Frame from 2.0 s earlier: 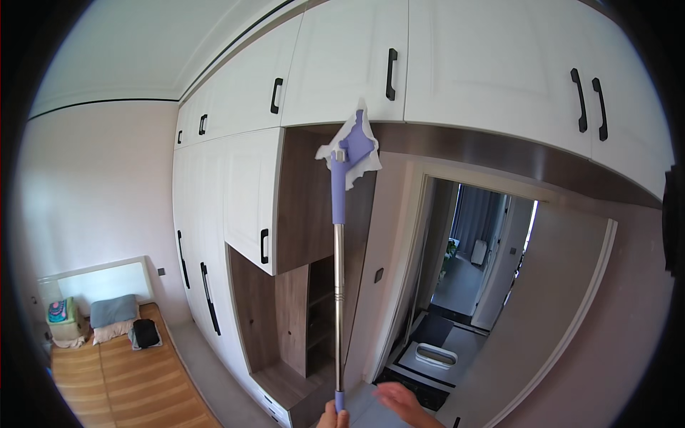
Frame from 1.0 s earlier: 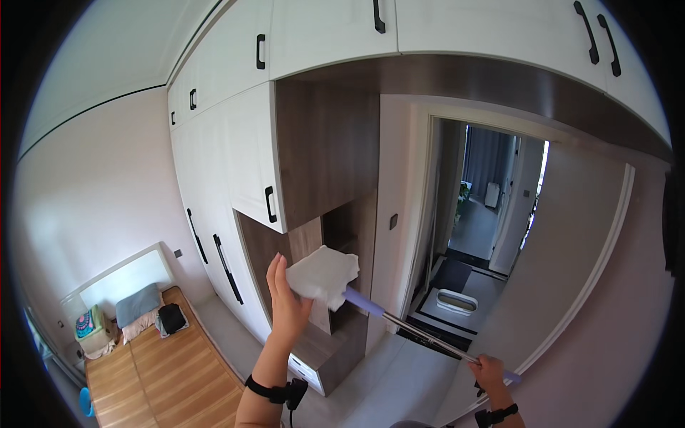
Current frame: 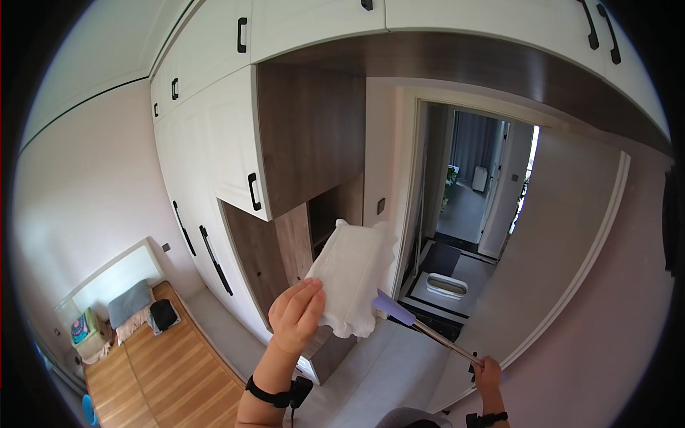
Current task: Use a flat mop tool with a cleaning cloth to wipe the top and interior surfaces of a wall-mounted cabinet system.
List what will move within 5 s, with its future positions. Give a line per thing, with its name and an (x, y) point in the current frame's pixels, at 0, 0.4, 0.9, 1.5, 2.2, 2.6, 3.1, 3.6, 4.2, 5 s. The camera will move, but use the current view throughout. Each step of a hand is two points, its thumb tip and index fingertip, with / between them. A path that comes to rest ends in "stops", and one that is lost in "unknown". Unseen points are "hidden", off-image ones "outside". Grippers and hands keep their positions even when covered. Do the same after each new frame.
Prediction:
purple flat mop with white cloth: (413, 321) (400, 314) (384, 304) (385, 169) (373, 127) (378, 124) (391, 120) (422, 126) (471, 140) (528, 164)
left hand: (318, 296)/(319, 292) (306, 278)/(300, 269) (300, 251)/(287, 239) (270, 380)/(246, 365) outside/(244, 426) outside outside outside/(286, 423) (306, 411)/(300, 401) (314, 408)/(310, 397)
right hand: (474, 365)/(481, 365) (462, 370)/(469, 369) (459, 391)/(464, 393) (435, 284)/(440, 289) (391, 221)/(395, 228) (403, 214)/(406, 217) (427, 203)/(429, 207) (458, 219)/(460, 224) (495, 245)/(496, 250) (512, 268)/(511, 273)

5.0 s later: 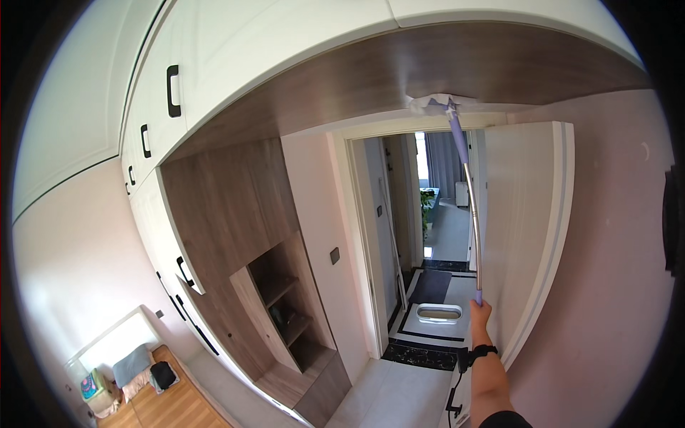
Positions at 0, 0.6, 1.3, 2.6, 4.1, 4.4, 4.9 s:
purple flat mop with white cloth: (469, 178) (417, 201) (300, 192) (300, 183) (435, 186) (434, 195) (329, 223)
right hand: (471, 299)/(472, 304) (451, 320)/(453, 325) (347, 290)/(352, 294) (358, 263)/(362, 266) (453, 308)/(455, 314) (449, 318)/(451, 324) (381, 329)/(387, 334)

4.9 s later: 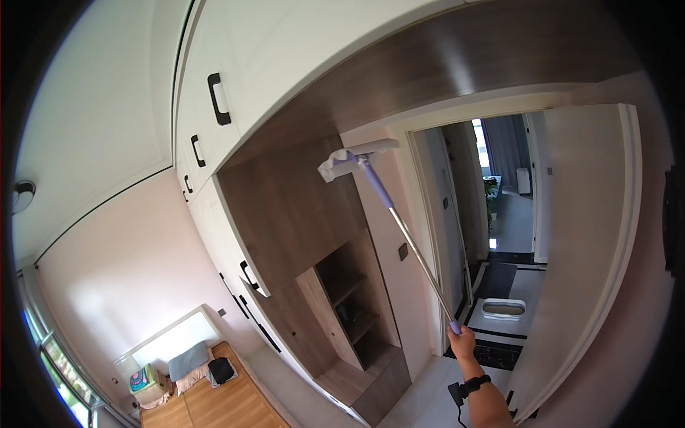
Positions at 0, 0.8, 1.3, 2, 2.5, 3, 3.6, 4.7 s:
purple flat mop with white cloth: (398, 219) (333, 196) (328, 198) (345, 187) (394, 180) (467, 176) (522, 176) (387, 217)
right hand: (450, 328)/(455, 333) (380, 292)/(386, 297) (367, 284)/(374, 288) (408, 266)/(412, 271) (460, 277)/(465, 282) (515, 292)/(518, 297) (542, 308)/(544, 312) (428, 320)/(433, 325)

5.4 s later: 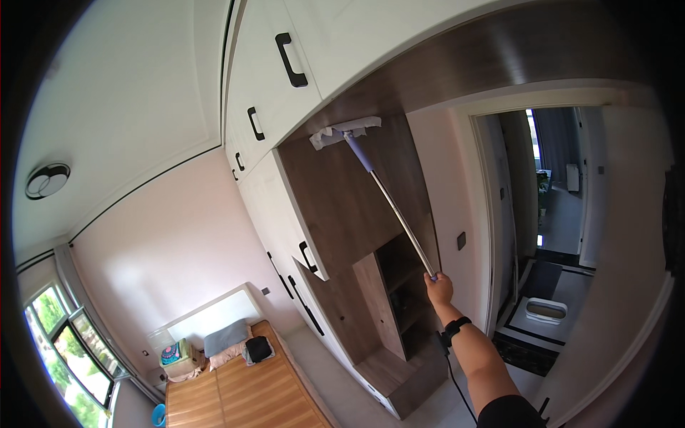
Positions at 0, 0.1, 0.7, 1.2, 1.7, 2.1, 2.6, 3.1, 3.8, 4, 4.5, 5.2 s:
purple flat mop with white cloth: (380, 184) (377, 184) (375, 182) (402, 178) (462, 173) (517, 175) (588, 187) (601, 190) (453, 242) (395, 243) (363, 206) (342, 200)
left hand: outside outside outside outside outside outside outside/(364, 420) outside outside outside outside outside
right hand: (426, 273)/(434, 282) (420, 273)/(427, 281) (418, 267)/(423, 274) (452, 275)/(457, 281) (515, 292)/(518, 299) (556, 310)/(557, 316) (584, 331)/(585, 340) (587, 333)/(587, 345) (497, 349)/(505, 357) (456, 345)/(465, 351) (401, 311)/(407, 318) (380, 295)/(385, 300)

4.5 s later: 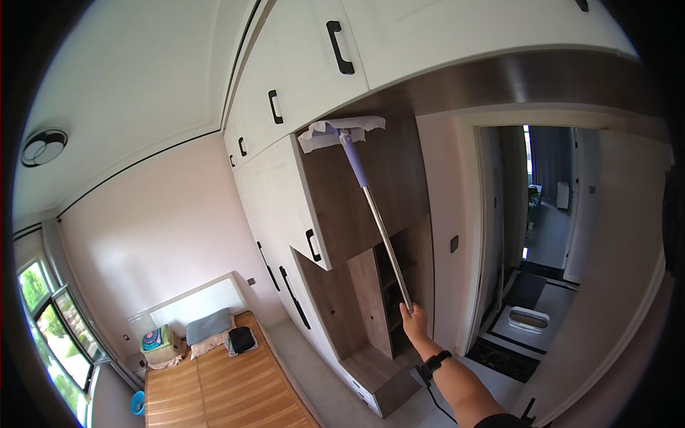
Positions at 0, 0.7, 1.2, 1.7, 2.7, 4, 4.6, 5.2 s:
purple flat mop with white cloth: (371, 200) (350, 193) (354, 192) (377, 190) (534, 209) (507, 210) (626, 241) (596, 255)
left hand: outside outside outside outside (328, 401)/(333, 401) (328, 418)/(330, 415) (362, 411)/(369, 409) (365, 417)/(371, 412)
right hand: (402, 304)/(407, 312) (380, 288)/(385, 294) (392, 283)/(397, 292) (429, 298)/(435, 308) (535, 365)/(536, 378) (516, 363)/(518, 374) (574, 395)/(572, 406) (562, 391)/(562, 403)

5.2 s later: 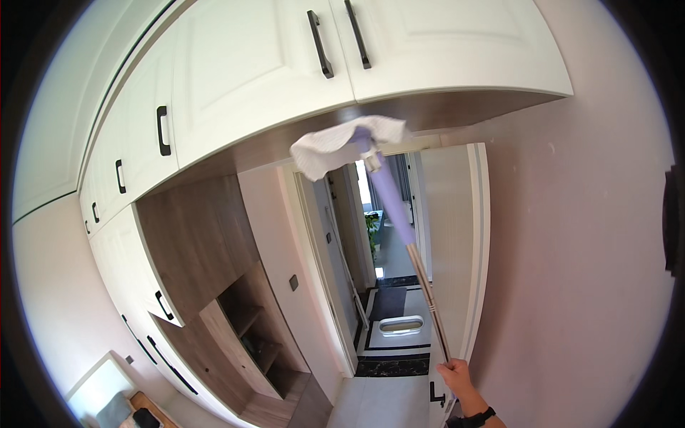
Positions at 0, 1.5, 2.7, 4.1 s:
purple flat mop with white cloth: (414, 255) (441, 221) (434, 252) (407, 200)
right hand: (438, 366)/(446, 374) (459, 345)/(466, 357) (428, 336)/(431, 348) (411, 266)/(412, 275)

